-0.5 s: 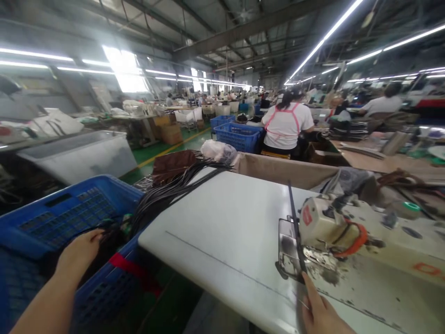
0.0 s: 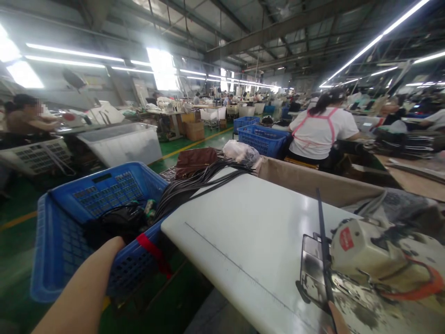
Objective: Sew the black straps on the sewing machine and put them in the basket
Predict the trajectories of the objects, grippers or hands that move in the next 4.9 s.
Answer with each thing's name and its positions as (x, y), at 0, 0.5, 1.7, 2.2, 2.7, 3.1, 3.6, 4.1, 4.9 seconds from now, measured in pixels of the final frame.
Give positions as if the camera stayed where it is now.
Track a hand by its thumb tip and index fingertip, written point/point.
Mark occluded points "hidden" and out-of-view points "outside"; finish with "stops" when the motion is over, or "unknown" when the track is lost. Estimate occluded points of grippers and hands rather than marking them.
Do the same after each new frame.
black strap: (327, 275) (326, 275) outside (332, 320) (329, 291) (327, 274) (330, 224) (330, 216) (329, 215)

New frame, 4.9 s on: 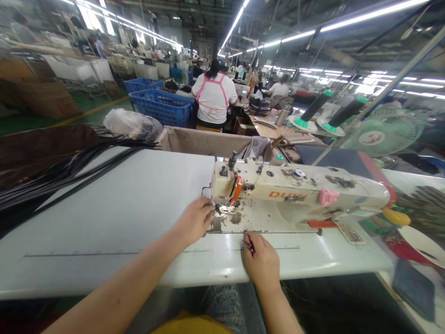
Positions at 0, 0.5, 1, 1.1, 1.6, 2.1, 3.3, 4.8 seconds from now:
black strap: (214, 163) (200, 167) (185, 171) (185, 176) (183, 187) (192, 194) (182, 229) (209, 258)
small thread snips: (250, 245) (250, 245) (249, 246) (249, 246) (249, 246) (247, 246) outside outside
left hand: (211, 215)/(216, 207) (221, 197)/(227, 189) (210, 203)/(213, 200) (207, 205)/(212, 205) (206, 212)/(211, 211) (211, 223)/(214, 217) (221, 248)/(220, 230) (214, 240)/(218, 231)
right hand: (250, 240)/(246, 235) (252, 243)/(247, 237) (252, 243)/(247, 238) (252, 244)/(246, 238) (251, 244)/(246, 236) (251, 245)/(245, 238) (341, 333)/outside outside

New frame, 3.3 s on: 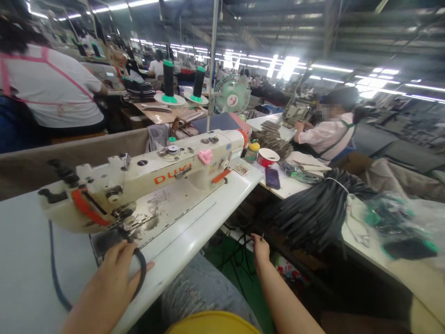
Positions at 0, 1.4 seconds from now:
black strap: (61, 297) (138, 280)
small thread snips: (262, 238) (277, 238)
left hand: (146, 260)/(138, 244) (134, 260)/(138, 247)
right hand: (256, 227)/(254, 232) (266, 225)/(263, 227)

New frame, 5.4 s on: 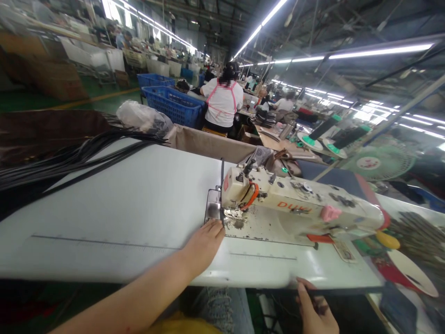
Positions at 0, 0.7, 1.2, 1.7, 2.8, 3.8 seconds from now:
black strap: (222, 190) (226, 166) (226, 165) hidden (203, 175) (169, 188)
black strap: (332, 291) (277, 272) (226, 256) (223, 237) (225, 226) (224, 218)
small thread snips: (316, 304) hidden hidden (230, 262) (228, 247) (197, 222)
left hand: (215, 235)/(225, 230) (217, 227)/(223, 221) (219, 199)/(223, 189) (220, 196)/(225, 189) (206, 187)/(205, 194) (174, 224)/(172, 222)
right hand: (298, 281)/(299, 283) (268, 291)/(262, 284) (232, 277)/(229, 251) (226, 256)/(223, 240) (227, 248)/(222, 243) (198, 215)/(193, 228)

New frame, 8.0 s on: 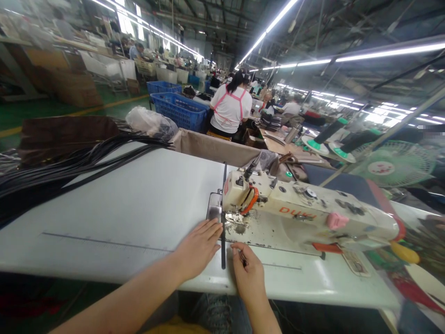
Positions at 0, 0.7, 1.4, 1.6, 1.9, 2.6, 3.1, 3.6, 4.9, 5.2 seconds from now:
black strap: (223, 223) (226, 174) (227, 170) (228, 170) (228, 168) (213, 175) (207, 177) (199, 185) (197, 230) (187, 231)
small thread snips: (243, 258) (243, 259) (241, 259) (241, 260) (242, 261) (241, 261) (241, 260) (241, 262) outside outside
left hand: (220, 243)/(224, 229) (221, 244)/(223, 227) (220, 231)/(224, 220) (217, 226)/(223, 219) (218, 209)/(225, 207) (218, 210)/(222, 206) (215, 213)/(217, 214) (213, 218)/(216, 218) (221, 254)/(223, 239) (223, 259)/(224, 240)
right hand: (235, 248)/(230, 248) (235, 250)/(230, 249) (235, 251)/(230, 248) (236, 252)/(230, 249) (237, 253)/(231, 250) (237, 254)/(231, 250) (237, 254)/(231, 250) (237, 256)/(231, 252) (298, 315)/(278, 315) unknown

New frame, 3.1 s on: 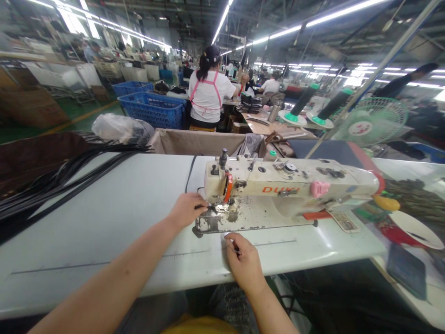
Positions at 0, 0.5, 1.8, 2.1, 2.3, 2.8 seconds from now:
black strap: (190, 173) (183, 183) (188, 228) (176, 232) (165, 231) (208, 267)
small thread snips: (235, 247) (235, 248) (303, 298) outside outside hidden
left hand: (205, 207)/(208, 207) (204, 212)/(207, 212) (217, 245)/(216, 231) (219, 250)/(218, 231) (219, 248)/(217, 232) (216, 245)/(216, 233)
right hand: (231, 242)/(224, 240) (231, 244)/(225, 241) (298, 282)/(281, 286) unknown

